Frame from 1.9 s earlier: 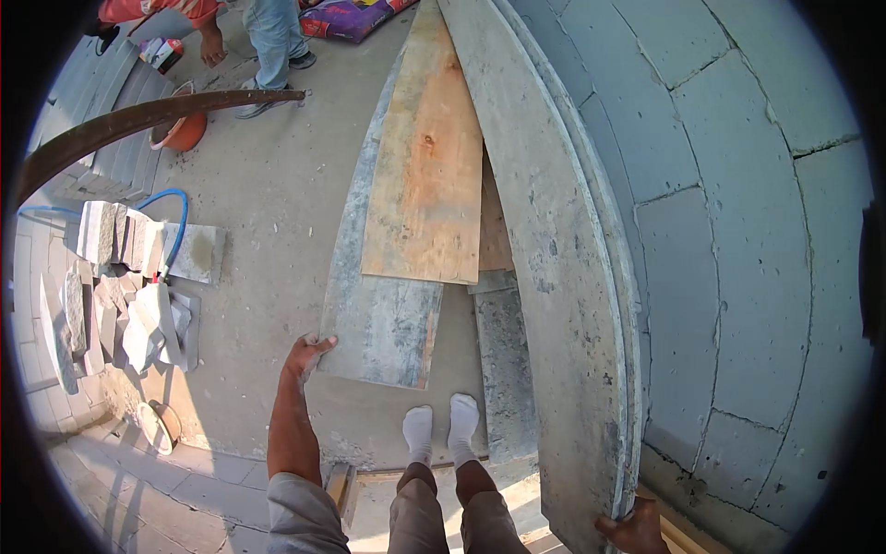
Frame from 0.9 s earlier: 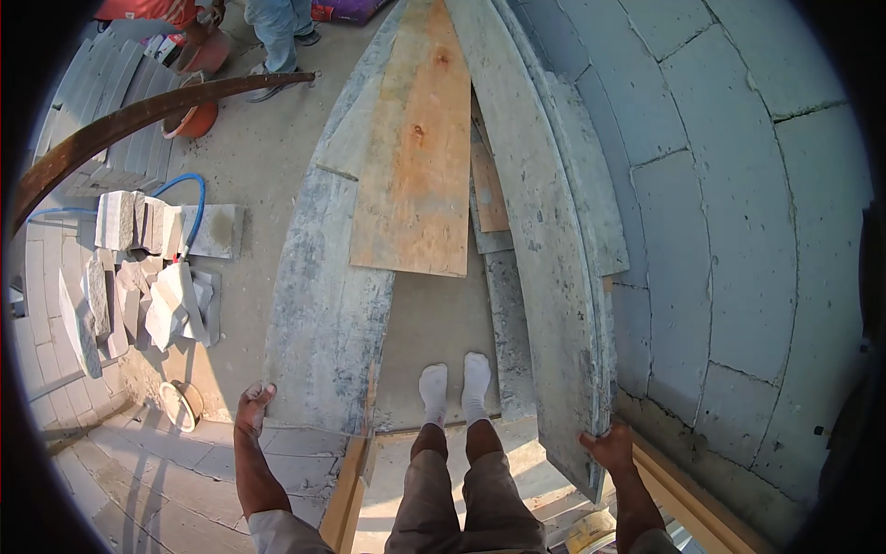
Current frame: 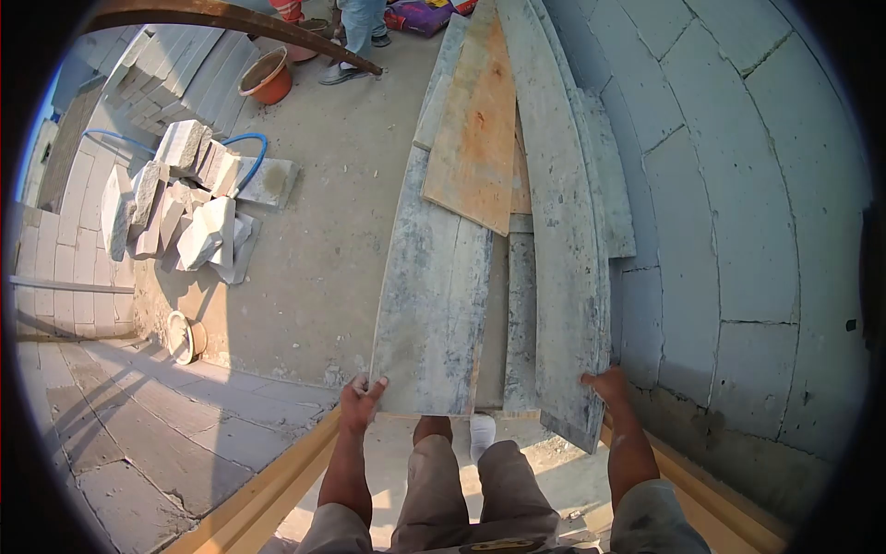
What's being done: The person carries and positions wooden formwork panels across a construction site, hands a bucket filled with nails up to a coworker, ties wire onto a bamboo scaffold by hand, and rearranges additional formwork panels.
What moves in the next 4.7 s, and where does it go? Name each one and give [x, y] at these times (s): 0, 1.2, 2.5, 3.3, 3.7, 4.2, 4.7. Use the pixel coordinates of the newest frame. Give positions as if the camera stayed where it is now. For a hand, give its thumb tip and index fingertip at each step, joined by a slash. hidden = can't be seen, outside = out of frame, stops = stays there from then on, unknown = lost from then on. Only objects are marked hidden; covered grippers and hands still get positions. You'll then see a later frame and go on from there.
grey cement-stained formwork panel: [435, 284] outside hidden hidden hidden hidden hidden
bunch of long grey formwork boards: [565, 215] [743, 347] stops
orange-brown plywood panel: [476, 132] [683, 264] stops
left hand: [383, 384]/[376, 395] outside unknown
right hand: [585, 380]/[595, 375] outside/[492, 544] unknown

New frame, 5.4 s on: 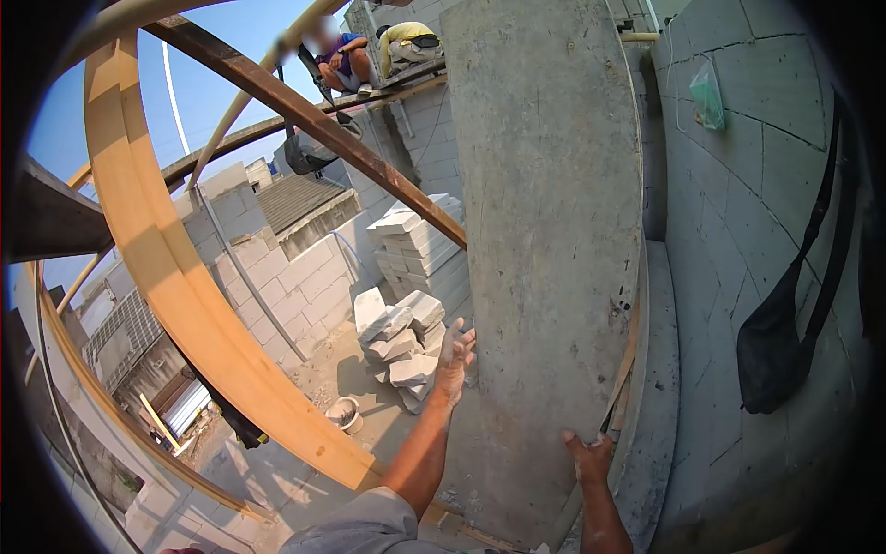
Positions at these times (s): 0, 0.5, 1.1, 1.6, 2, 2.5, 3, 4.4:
grey cement-stained formwork panel: [551, 249] [571, 262] [598, 270] [717, 349] [739, 466] [719, 450] hidden hidden
left hand: [460, 347]/[464, 328] [493, 443]/[486, 451] [506, 427]/[509, 443] [489, 432]/[501, 432] [519, 471]/[536, 465] outside outside unknown
right hand: [566, 436]/[579, 422] [576, 427]/[583, 416] [585, 430]/[602, 426] [621, 512]/[657, 517] outside outside unknown

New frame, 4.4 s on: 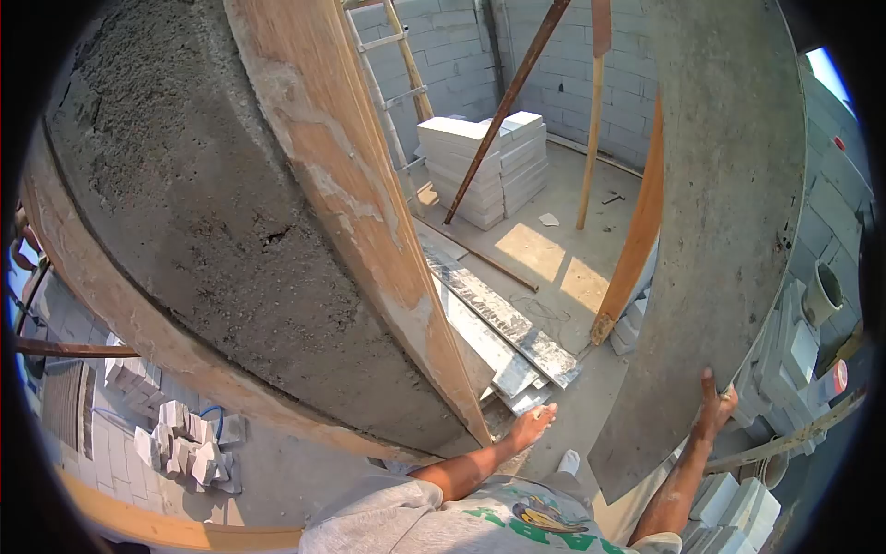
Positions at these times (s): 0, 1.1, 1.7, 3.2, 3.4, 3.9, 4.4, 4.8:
grey cement-stained formwork panel: [720, 229] [621, 156] [635, 160] [620, 119] [634, 116] [662, 115] [674, 96] [678, 87]
left hand: [551, 408]/[551, 414] [539, 309]/[545, 321] [529, 297]/[532, 310] [518, 175]/[518, 185] [527, 179]/[527, 188] [544, 163]/[546, 171] [592, 155]/[591, 162] [622, 141]/[619, 146]
right hand: [710, 369]/[717, 362] [645, 226]/[648, 225] [648, 225]/[651, 225] [619, 134]/[623, 141] [632, 129]/[638, 137] [653, 130]/[661, 138] [667, 118]/[671, 123] [674, 108]/[679, 113]

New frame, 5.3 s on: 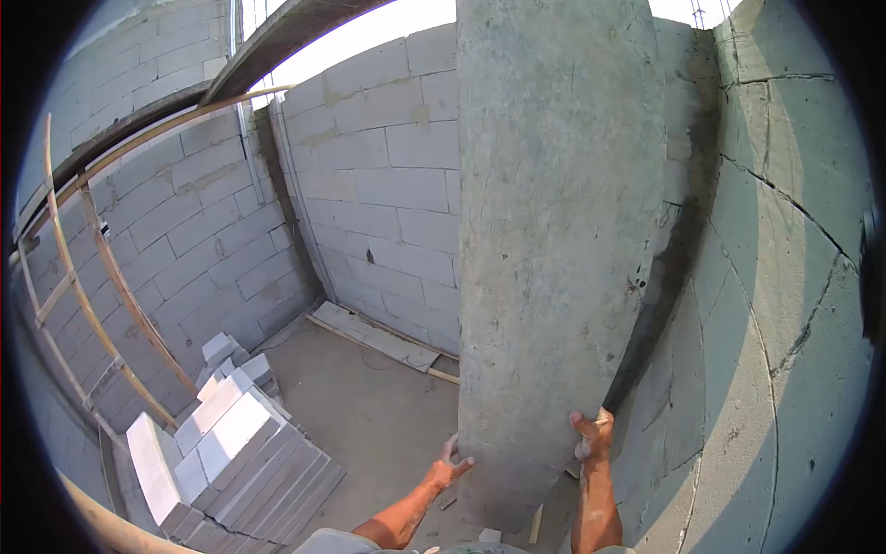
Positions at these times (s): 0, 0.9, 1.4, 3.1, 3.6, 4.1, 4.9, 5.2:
grey cement-stained formwork panel: [551, 249] [343, 265] [247, 223] [127, 132] hidden hidden hidden hidden
left hand: [473, 457]/[456, 442] [304, 264]/[300, 280] [204, 189]/[191, 202] [158, 69]/[125, 65] unknown
right hand: [577, 414]/[581, 397] [440, 357]/[442, 349] [311, 296]/[307, 304] [166, 81]/[137, 98] unknown

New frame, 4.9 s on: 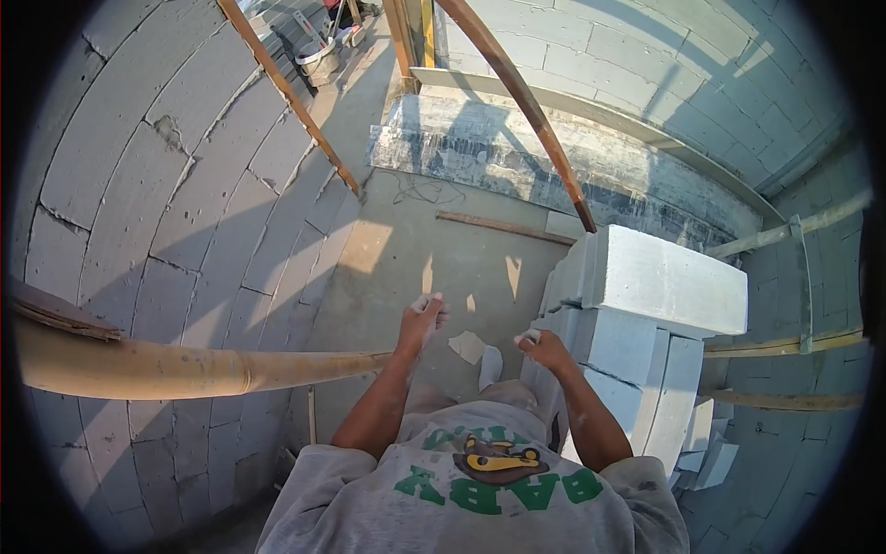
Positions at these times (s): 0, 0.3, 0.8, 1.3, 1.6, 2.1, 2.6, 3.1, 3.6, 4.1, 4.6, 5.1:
white bucket of nails: hidden hidden hidden [257, 172] [257, 172] [257, 172] [257, 172] [257, 172] [251, 162] [301, 104] [352, 68] [395, 182]
left hand: [438, 295]/[445, 303] [406, 247]/[415, 253] [359, 195]/[365, 202] [348, 128]/[353, 135] [338, 83]/[343, 87] [303, 108]/[308, 110] [257, 99]/[261, 103] [295, 114]/[299, 113] [279, 103]/[283, 106] [321, 81]/[323, 84] [374, 49]/[375, 57] [396, 80]/[396, 82]
right hand: [517, 340]/[522, 344] [504, 254]/[508, 261] [450, 183]/[459, 191] [395, 123]/[402, 129] [407, 85]/[411, 89] [321, 47]/[324, 51] [265, 63]/[270, 66] [257, 139]/[261, 141] [246, 160]/[251, 155] [288, 98]/[289, 94] [344, 55]/[344, 58] [387, 171]/[390, 170]

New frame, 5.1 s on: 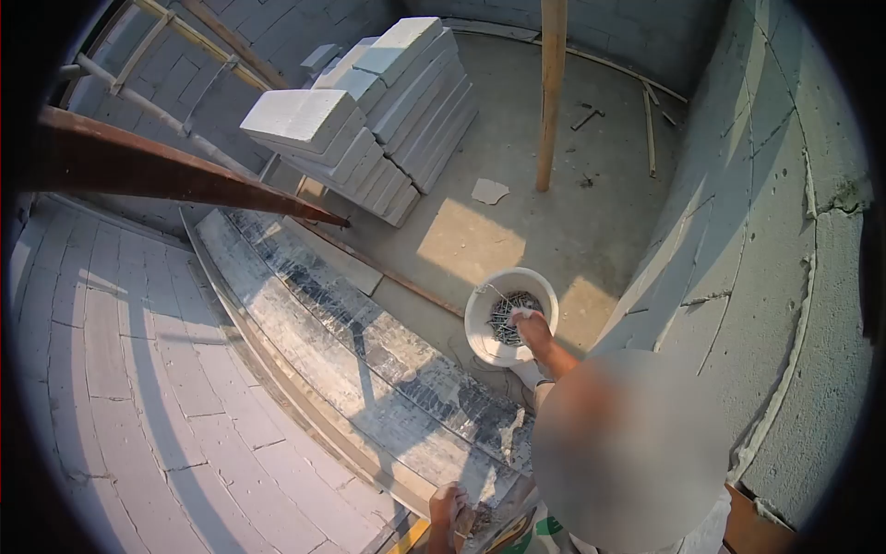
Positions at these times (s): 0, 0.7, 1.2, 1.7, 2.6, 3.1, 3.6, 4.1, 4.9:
white bucket of nails: [511, 317] [553, 221] [507, 157] [422, 67] outside outside outside outside hidden
left hand: [454, 484]/[458, 484] [496, 227]/[475, 236] [479, 186]/[481, 197] [396, 82]/[396, 91] outside outside outside outside unknown
right hand: [512, 313]/[509, 320] [547, 180]/[543, 192] [469, 135]/[479, 139] [449, 66]/[445, 30] outside outside outside outside unknown

